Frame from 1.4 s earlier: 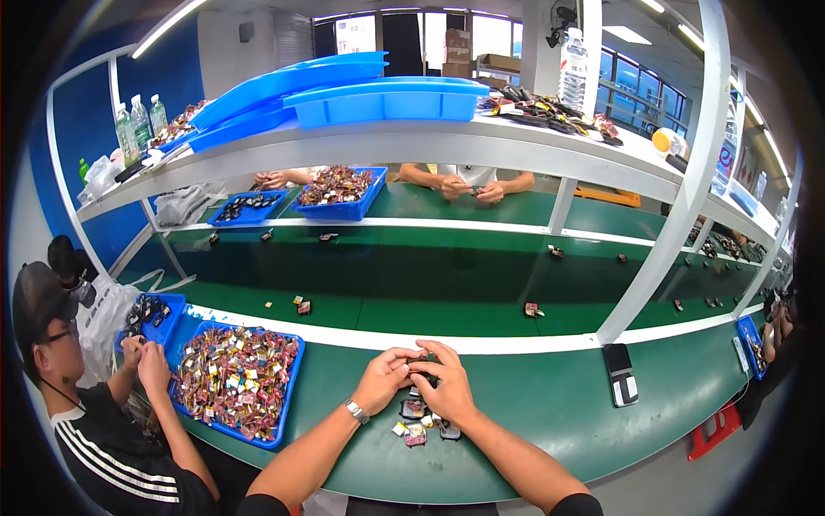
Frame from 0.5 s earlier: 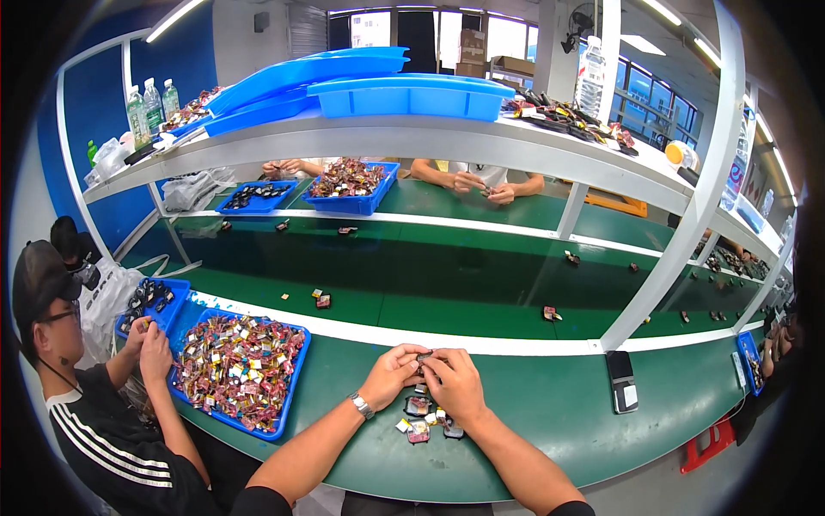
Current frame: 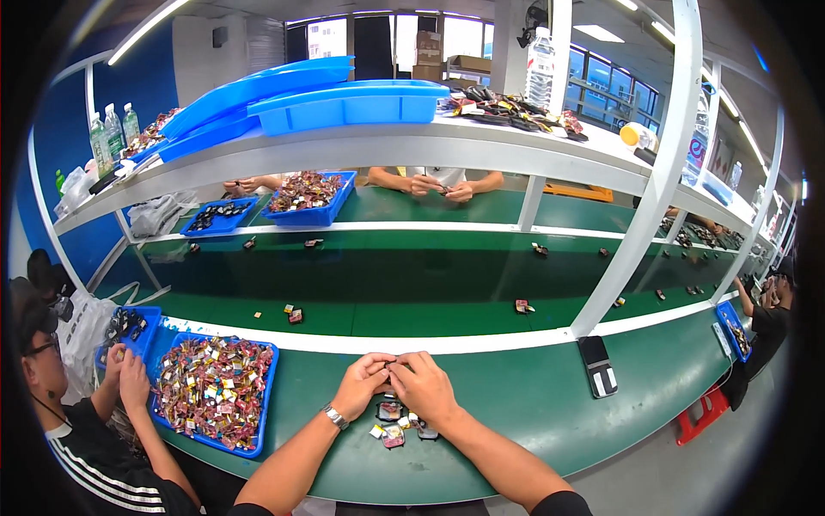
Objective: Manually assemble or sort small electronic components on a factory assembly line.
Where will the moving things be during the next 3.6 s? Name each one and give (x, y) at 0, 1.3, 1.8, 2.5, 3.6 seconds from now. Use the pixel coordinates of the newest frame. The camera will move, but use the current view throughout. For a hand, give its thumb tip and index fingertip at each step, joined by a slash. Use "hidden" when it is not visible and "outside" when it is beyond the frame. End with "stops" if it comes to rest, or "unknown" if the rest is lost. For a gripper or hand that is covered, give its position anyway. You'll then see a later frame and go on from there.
small black module with red circuit board and battery: (391, 370) (395, 350) (511, 310) stops
small black module with red circuit board and battery: (294, 315) (294, 315) (294, 315) (377, 378) (385, 368)
left hand: (387, 370)/(393, 359) (377, 361)/(379, 349) (365, 354)/(360, 367) (377, 356)/(383, 362) (383, 369)/(388, 359)
right hand: (394, 373)/(394, 366) (413, 339)/(415, 332) (343, 321)/(355, 312) (405, 382)/(407, 355) (401, 377)/(394, 366)

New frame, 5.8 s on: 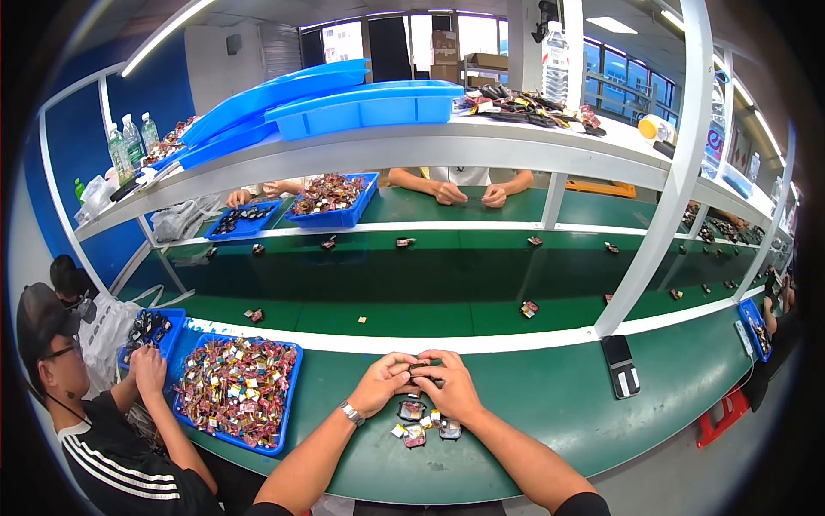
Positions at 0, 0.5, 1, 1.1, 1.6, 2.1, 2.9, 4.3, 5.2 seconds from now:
small black module with red circuit board and battery: (418, 369) (416, 368) (417, 367) (415, 367) (416, 365) (418, 365) (443, 340) (493, 312) (493, 312)
small black module with red circuit board and battery: (254, 315) (254, 315) (254, 315) (254, 315) (254, 315) (254, 315) (254, 315) (373, 397) (453, 372)
left hand: (409, 372)/(414, 363) (409, 372)/(411, 361) (408, 370)/(411, 357) (408, 370)/(412, 358) (408, 368)/(414, 356) (411, 369)/(416, 359) (404, 358)/(405, 348) (410, 358)/(422, 358) (406, 377)/(412, 358)
right hand: (420, 381)/(416, 372) (422, 379)/(417, 370) (419, 377)/(417, 366) (421, 375)/(419, 367) (422, 372)/(420, 364) (421, 372)/(421, 367) (450, 325)/(445, 321) (436, 383)/(429, 349) (419, 382)/(416, 367)

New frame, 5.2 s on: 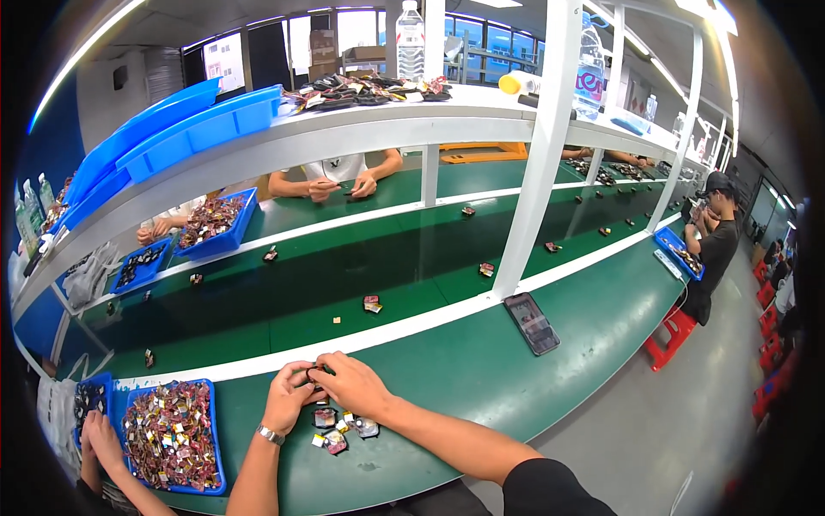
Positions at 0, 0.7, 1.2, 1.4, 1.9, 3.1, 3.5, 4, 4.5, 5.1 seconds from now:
small black module with red circuit board and battery: (313, 377) (317, 376) (317, 376) (319, 377) (306, 375) (288, 380) (301, 374) (298, 372) (284, 373) (275, 380)

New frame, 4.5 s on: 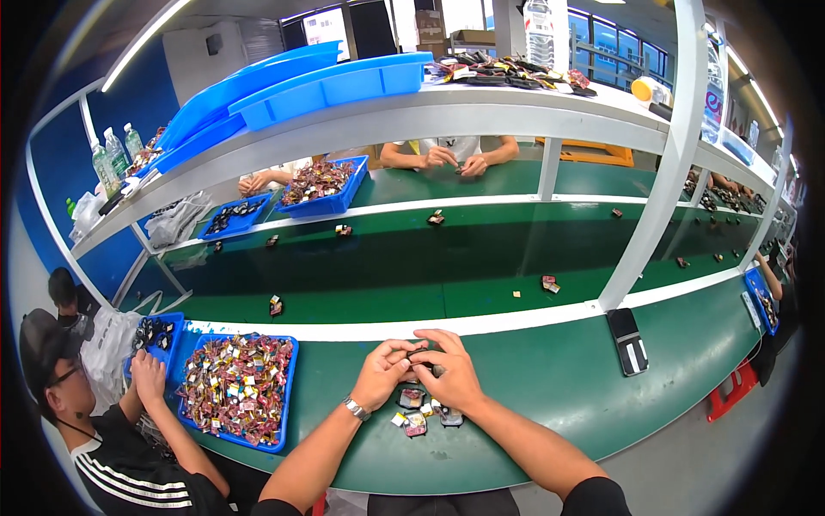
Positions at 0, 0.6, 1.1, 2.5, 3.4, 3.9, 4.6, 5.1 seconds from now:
small black module with red circuit board and battery: (414, 356) (415, 356) (415, 357) (415, 355) (416, 355) (436, 324) (467, 293) (467, 293)
small black module with red circuit board and battery: (276, 306) (276, 306) (276, 306) (276, 306) (276, 306) (276, 306) (260, 333) (269, 425)
left hand: (409, 361)/(411, 349) (408, 359)/(414, 346) (409, 355)/(411, 347) (412, 361)/(414, 344) (411, 358)/(415, 346) (401, 344)/(399, 328) (417, 356)/(409, 352) (396, 336)/(401, 348)
right hand: (419, 365)/(413, 357) (422, 360)/(421, 352) (419, 360)/(419, 350) (420, 361)/(421, 354) (422, 361)/(421, 356) (436, 315)/(439, 309) (330, 315)/(355, 292) (428, 350)/(429, 310)

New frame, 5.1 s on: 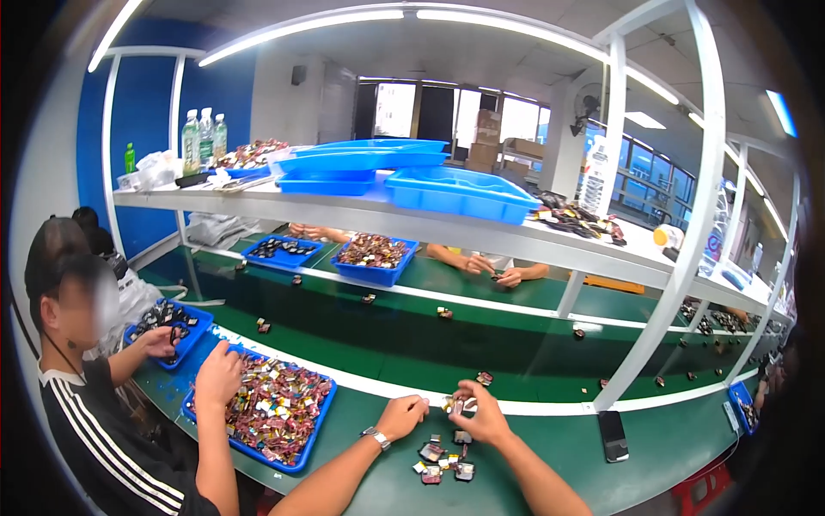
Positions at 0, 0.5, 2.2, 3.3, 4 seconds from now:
small black module with red circuit board and battery: (460, 405) (486, 408) (486, 404) (488, 405) (494, 407)
left hand: (426, 401)/(425, 412) (430, 413)/(439, 402) (436, 420)/(441, 410) (438, 427)/(444, 412) (431, 423)/(439, 413)
right hand: (452, 417)/(462, 385) (446, 426)/(449, 407) (451, 426)/(448, 419) (448, 427)/(447, 422) (442, 429)/(442, 423)

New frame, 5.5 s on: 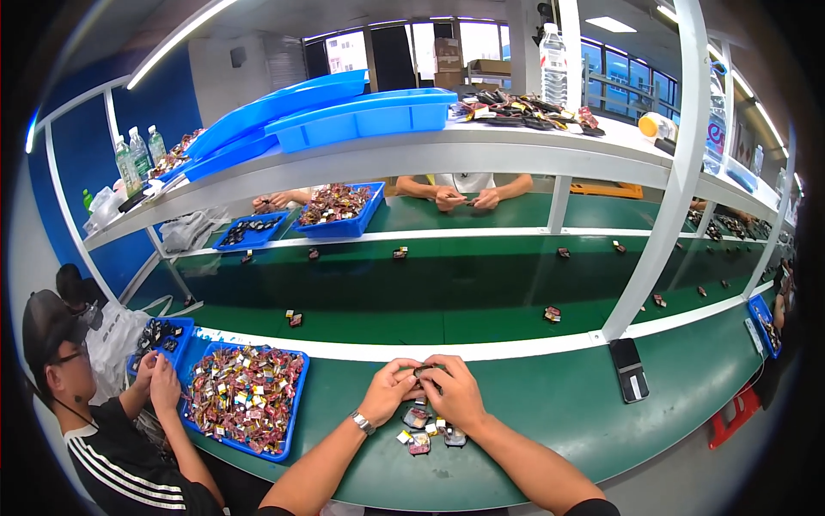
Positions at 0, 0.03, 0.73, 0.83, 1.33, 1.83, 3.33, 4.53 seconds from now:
small black module with red circuit board and battery: (421, 373) (421, 373) (417, 376) (418, 375) (421, 377) (436, 319) (461, 328) (461, 328)
small black module with red circuit board and battery: (294, 319) (294, 319) (294, 319) (294, 319) (294, 319) (294, 319) (411, 383) (416, 384)
left hand: (413, 376)/(419, 367) (413, 376)/(419, 367) (415, 377)/(420, 369) (415, 376)/(419, 368) (416, 378)/(417, 373) (388, 354)/(389, 354) (415, 373)/(424, 359) (420, 387)/(425, 369)
right hand: (425, 381)/(424, 374) (425, 380)/(425, 374) (424, 379)/(425, 373) (424, 379)/(424, 373) (426, 377)/(426, 367) (445, 313)/(450, 309) (422, 384)/(427, 364) (431, 386)/(430, 381)

